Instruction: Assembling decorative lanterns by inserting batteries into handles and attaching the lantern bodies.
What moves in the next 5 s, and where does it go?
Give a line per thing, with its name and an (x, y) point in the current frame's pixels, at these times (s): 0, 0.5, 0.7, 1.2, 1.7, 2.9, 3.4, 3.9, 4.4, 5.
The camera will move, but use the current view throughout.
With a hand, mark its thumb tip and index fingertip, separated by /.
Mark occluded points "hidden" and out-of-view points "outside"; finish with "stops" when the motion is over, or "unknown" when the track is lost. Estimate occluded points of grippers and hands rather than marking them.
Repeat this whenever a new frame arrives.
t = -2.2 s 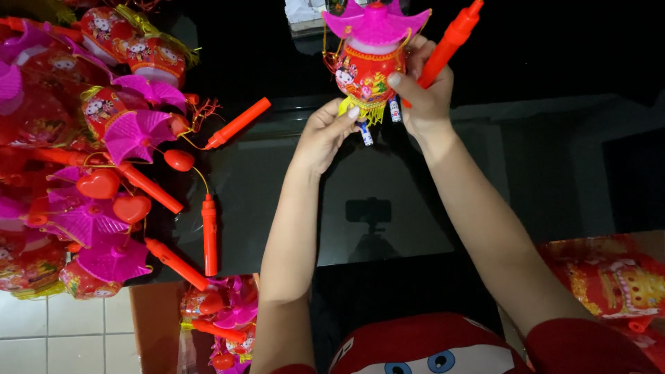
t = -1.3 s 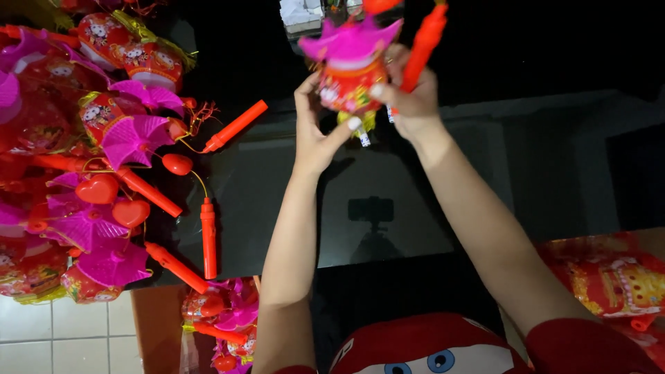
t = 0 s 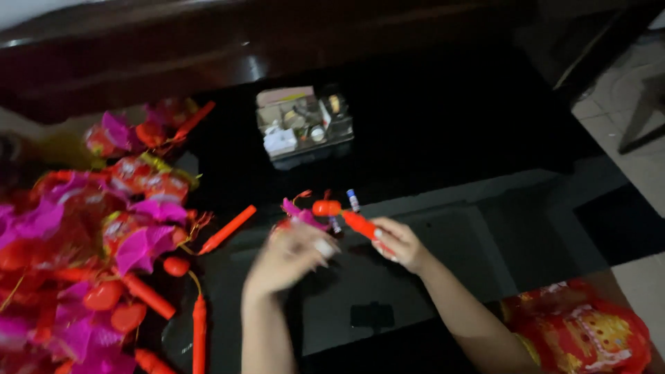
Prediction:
red plastic lantern handle: (367, 231) (370, 231) (366, 227) (368, 228) (363, 227) (356, 227) (357, 227) (356, 228) (351, 228) (360, 219)
left hand: (330, 255)/(325, 260) (366, 235)/(369, 220) (355, 230)/(354, 208) (337, 220)/(340, 210) (329, 216)/(332, 209) (323, 214)/(326, 208) (326, 214)/(326, 209) (326, 212)/(327, 208) (325, 211)/(325, 209) (325, 211)/(336, 205)
right hand: (378, 233)/(366, 227) (377, 234)/(373, 238) (379, 230)/(377, 242) (386, 231)/(395, 247) (379, 232)/(383, 236) (373, 237)/(373, 229) (367, 237)/(369, 221) (370, 239)/(365, 229) (371, 237)/(361, 233) (371, 234)/(374, 219)

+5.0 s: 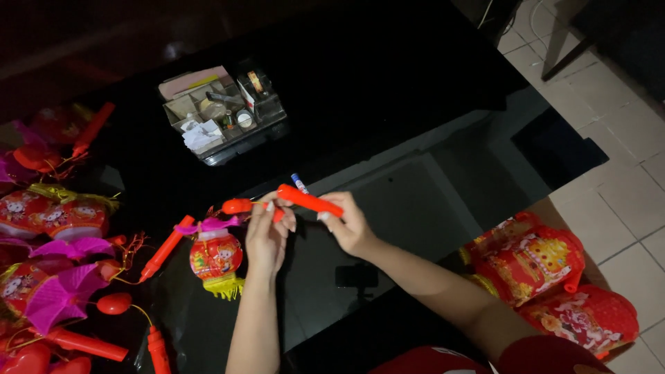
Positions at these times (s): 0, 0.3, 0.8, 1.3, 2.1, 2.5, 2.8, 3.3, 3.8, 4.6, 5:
red plastic lantern handle: (310, 202) (285, 208) (262, 211) (277, 207) (287, 201) (289, 202) (291, 203) (292, 201) (278, 196) (292, 196) (291, 197)
blue and white battery: (299, 183) (299, 183) (300, 185) (304, 167) (309, 178) (313, 181) (315, 183) hidden hidden hidden hidden
blue and white battery: hidden hidden (283, 213) hidden hidden hidden hidden hidden hidden (311, 169) (310, 172)
left hand: (269, 203)/(280, 193) (270, 203)/(282, 192) (248, 197)/(260, 189) (286, 205)/(271, 197) (297, 206)/(287, 192) (299, 208)/(289, 200) (298, 208)/(291, 202) (296, 208)/(291, 199) (278, 202)/(278, 190) (290, 202)/(291, 194) (289, 204)/(291, 195)
right hand: (324, 215)/(324, 199) (300, 227)/(301, 210) (297, 194)/(296, 181) (312, 173)/(304, 158) (320, 177)/(312, 166) (320, 184)/(321, 174) (323, 184)/(321, 173) (311, 190)/(295, 175) (288, 215)/(291, 209) (313, 172)/(315, 151) (316, 174)/(319, 154)

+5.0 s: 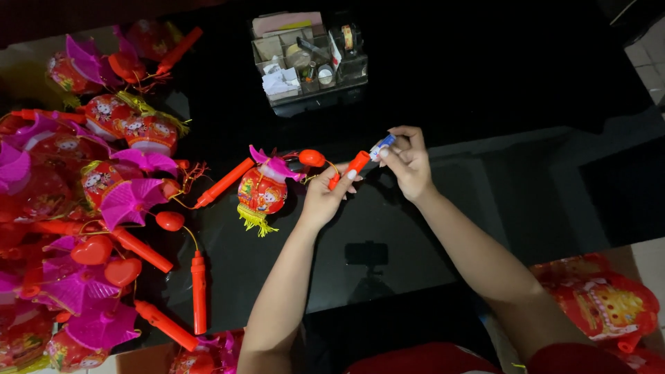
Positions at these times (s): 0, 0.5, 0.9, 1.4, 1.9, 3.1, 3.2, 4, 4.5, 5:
blue and white battery: (381, 146) (384, 147) (382, 149) (374, 156) (366, 152) hidden hidden hidden hidden hidden
left hand: (352, 173)/(355, 166) (358, 175)/(359, 167) (358, 175)/(360, 166) (358, 177)/(360, 166) (337, 163)/(353, 177) (331, 166)/(325, 149) (331, 166)/(325, 151) (342, 167)/(333, 151) stops
right hand: (387, 150)/(396, 130) (388, 150)/(398, 130) (384, 153)/(389, 132) (373, 161)/(380, 142) (362, 178)/(355, 160) (349, 186)/(343, 163) (348, 184)/(344, 164) (351, 180)/(350, 164) (352, 178)/(348, 166) (362, 175)/(352, 164)

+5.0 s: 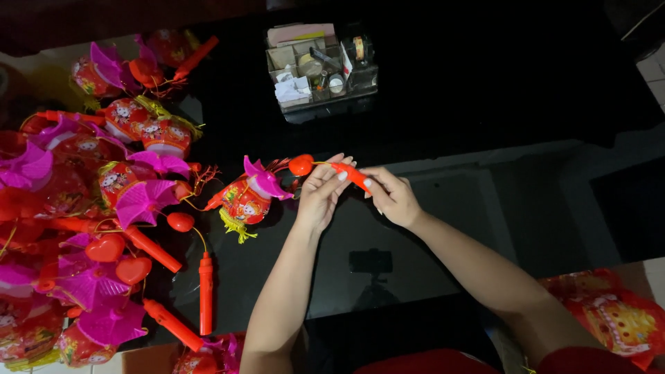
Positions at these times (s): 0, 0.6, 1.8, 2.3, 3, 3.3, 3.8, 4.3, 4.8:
red plastic lantern handle: (359, 180) (366, 180) (365, 185) (365, 184) (366, 183) (363, 182) (369, 183) (375, 191) (373, 192)
left hand: (346, 175)/(343, 158) (342, 171)/(343, 161) (353, 183)/(346, 167) (355, 186)/(348, 169) (356, 185)/(348, 184) (356, 188)/(351, 162) (351, 177)/(343, 161) (355, 185)/(350, 164) (350, 180)/(346, 161)
right hand: (370, 182)/(360, 171) (367, 181)/(360, 170) (363, 190)/(359, 178) (361, 192)/(355, 178) (366, 193)/(363, 180) (366, 189)/(362, 179) (365, 187)/(358, 172) (372, 183)/(359, 184) (370, 185)/(360, 185)

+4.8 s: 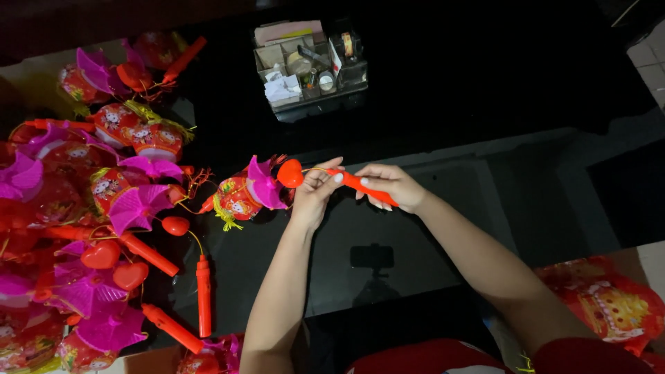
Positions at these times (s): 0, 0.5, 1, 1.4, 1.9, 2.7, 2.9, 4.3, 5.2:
red plastic lantern handle: (366, 188) (369, 191) (371, 188) (373, 188) (372, 188) (376, 189) (374, 191) (377, 190) (381, 199)
left hand: (342, 177)/(338, 158) (345, 183)/(341, 172) (350, 181)/(347, 169) (354, 180)/(352, 170) (356, 179)/(348, 177) (359, 186)/(354, 177) (356, 185)/(347, 181) (358, 188)/(351, 178) (367, 205)/(362, 184)
right hand: (362, 182)/(352, 182) (363, 188)/(355, 185) (364, 186)/(358, 183) (367, 184)/(359, 182) (367, 189)/(361, 180) (370, 187)/(364, 183) (368, 191)/(363, 184) (371, 187)/(367, 186) (375, 192)/(368, 193)

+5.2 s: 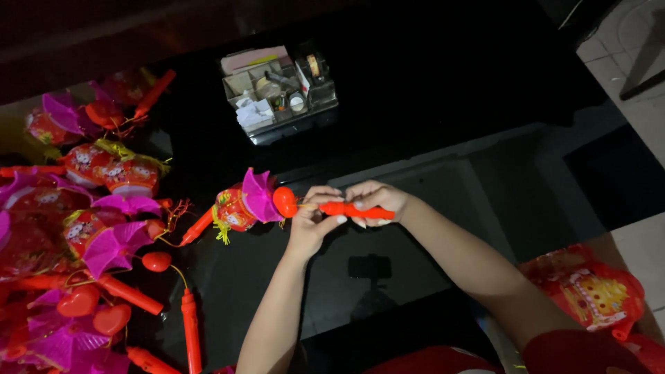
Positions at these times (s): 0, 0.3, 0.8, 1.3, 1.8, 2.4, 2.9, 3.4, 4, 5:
red lantern with pink roof and yellow tassel: (240, 206) (240, 206) (240, 206) (290, 163) (332, 210) (299, 193) (298, 193) (305, 197) (312, 199) (316, 201)
red plastic lantern handle: (361, 212) (356, 207) (364, 192) (363, 194) (378, 197) (370, 169) (362, 173) stops
left hand: (346, 219)/(339, 200) (341, 212)/(338, 195) (243, 243)/(308, 223) (272, 193)/(223, 168) (339, 235)/(311, 171) (296, 191)/(287, 172) (284, 188)/(289, 172) (293, 192)/(299, 175) (298, 197)/(306, 178) (308, 200)/(313, 179)
right hand: (354, 205)/(348, 206) (352, 205)/(336, 201) (359, 186)/(346, 194) (358, 195)/(359, 200) (397, 200)/(373, 202) (377, 160)/(360, 168) (364, 164)/(350, 169) (365, 164)/(351, 168) (371, 164)/(354, 174) (364, 165)/(354, 171)

